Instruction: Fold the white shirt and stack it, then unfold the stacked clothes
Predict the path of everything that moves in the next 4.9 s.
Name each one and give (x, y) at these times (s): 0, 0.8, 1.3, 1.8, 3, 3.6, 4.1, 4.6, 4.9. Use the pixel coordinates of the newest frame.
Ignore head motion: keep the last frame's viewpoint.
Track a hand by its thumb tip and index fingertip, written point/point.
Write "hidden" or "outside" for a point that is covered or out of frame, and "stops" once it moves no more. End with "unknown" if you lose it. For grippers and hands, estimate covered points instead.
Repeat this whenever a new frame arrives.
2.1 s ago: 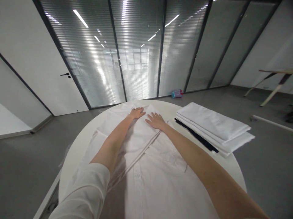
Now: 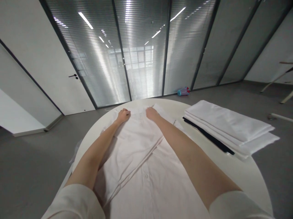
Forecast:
white shirt: (143, 157) (142, 159) (144, 157) (144, 158) (147, 139) (148, 146) (136, 151) (135, 157) (134, 158)
right hand: (147, 112)/(144, 111) (142, 112)/(146, 108) (145, 116)/(146, 113) (151, 120)/(150, 115) (161, 112)/(164, 110) (166, 117)/(167, 113) (148, 107)/(150, 109) (138, 115)/(142, 112) (137, 113)/(141, 109)

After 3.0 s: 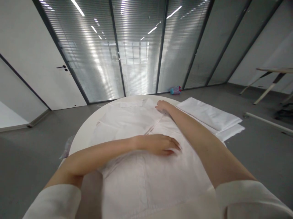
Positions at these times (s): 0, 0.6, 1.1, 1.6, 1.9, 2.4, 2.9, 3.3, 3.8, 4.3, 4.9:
white shirt: (141, 133) (142, 137) (131, 141) (129, 147) (129, 148) (127, 148) (127, 147) (126, 143) (134, 143) (133, 141) (140, 148)
left hand: (172, 151)/(180, 151) (192, 159)/(195, 157) (163, 164)/(160, 164) (148, 184)/(151, 178) (143, 190)/(138, 188) (141, 193)/(133, 195) (139, 205)/(130, 202) (143, 196)/(155, 169) (167, 182)/(174, 160) (159, 169)/(161, 166) (155, 108)/(152, 103)
right hand: (155, 108)/(157, 105) (159, 112)/(160, 108) (143, 102)/(145, 104) (133, 110)/(137, 107) (132, 108)/(135, 105) (130, 107)/(134, 104) (130, 107)/(134, 103) (132, 111)/(136, 108) (144, 123)/(147, 117) (145, 127)/(148, 119) (161, 187)/(153, 152)

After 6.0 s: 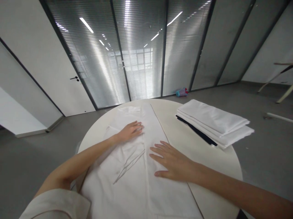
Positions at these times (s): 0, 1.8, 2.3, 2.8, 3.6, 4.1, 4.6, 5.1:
white shirt: (137, 151) (141, 147) (146, 148) (146, 147) (147, 148) (148, 150) (149, 149) (146, 150)
left hand: (140, 131)/(143, 126) (118, 111)/(118, 113) (133, 107)/(132, 107) (137, 111)/(137, 109) (140, 112)/(141, 112) (146, 125)/(148, 121) (141, 215)/(155, 167) (144, 195)/(153, 176)
right hand: (155, 175)/(149, 155) (125, 189)/(128, 193) (154, 201)/(154, 204) (159, 204)/(157, 207) (154, 212)/(162, 213) outside outside (151, 186)/(144, 171)

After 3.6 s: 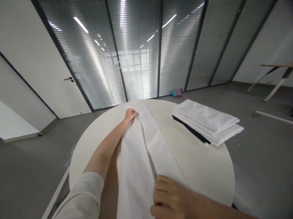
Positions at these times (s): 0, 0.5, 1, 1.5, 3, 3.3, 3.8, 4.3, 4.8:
white shirt: (144, 149) (145, 151) (145, 149) (142, 150) (144, 148) (144, 151) (141, 133) stops
left hand: (136, 113)/(137, 113) (142, 126)/(145, 121) (138, 217)/(152, 167) (141, 197)/(150, 176) (148, 131)/(148, 125) (150, 152)/(152, 137) (146, 132)/(148, 124) (144, 176)/(150, 155) (142, 193)/(145, 176)
right hand: (151, 213)/(159, 213) outside outside (148, 187)/(141, 172) (148, 193)/(142, 178) (149, 192)/(142, 178) (141, 158)/(137, 144) outside/(140, 189) (170, 179)/(169, 178)

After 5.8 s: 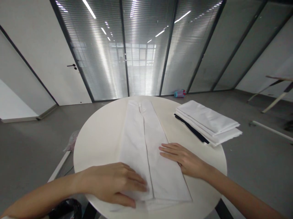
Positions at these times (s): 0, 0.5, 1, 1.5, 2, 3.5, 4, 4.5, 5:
white shirt: (146, 141) (146, 141) (145, 125) (144, 127) (144, 127) (145, 127) (145, 127) (143, 125) (140, 125)
left hand: (135, 201)/(153, 195) (121, 175)/(137, 161) unknown
right hand: (172, 161)/(159, 154) (174, 154)/(163, 151) (163, 128)/(163, 131) (166, 135)/(166, 128) (168, 139)/(166, 133) (157, 123)/(158, 121) (157, 122)/(156, 120) (147, 131)/(144, 125) (144, 133)/(145, 128)

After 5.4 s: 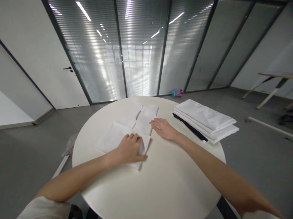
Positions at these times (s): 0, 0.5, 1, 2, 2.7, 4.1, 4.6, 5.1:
white shirt: (133, 129) (129, 113) (132, 118) (141, 133) (142, 137) (143, 133) stops
left hand: (147, 156)/(141, 142) (113, 126)/(118, 121) (123, 120)/(116, 119) (123, 150)/(139, 146) (115, 139)/(117, 151) (127, 125)/(127, 120) (128, 117)/(129, 112) (132, 122)/(132, 113)
right hand: (152, 127)/(148, 125) (155, 126)/(155, 122) (149, 139)/(150, 137) (176, 151)/(164, 148) (164, 137)/(165, 146) (157, 120)/(159, 121) (154, 117)/(158, 122) (155, 118)/(159, 122)

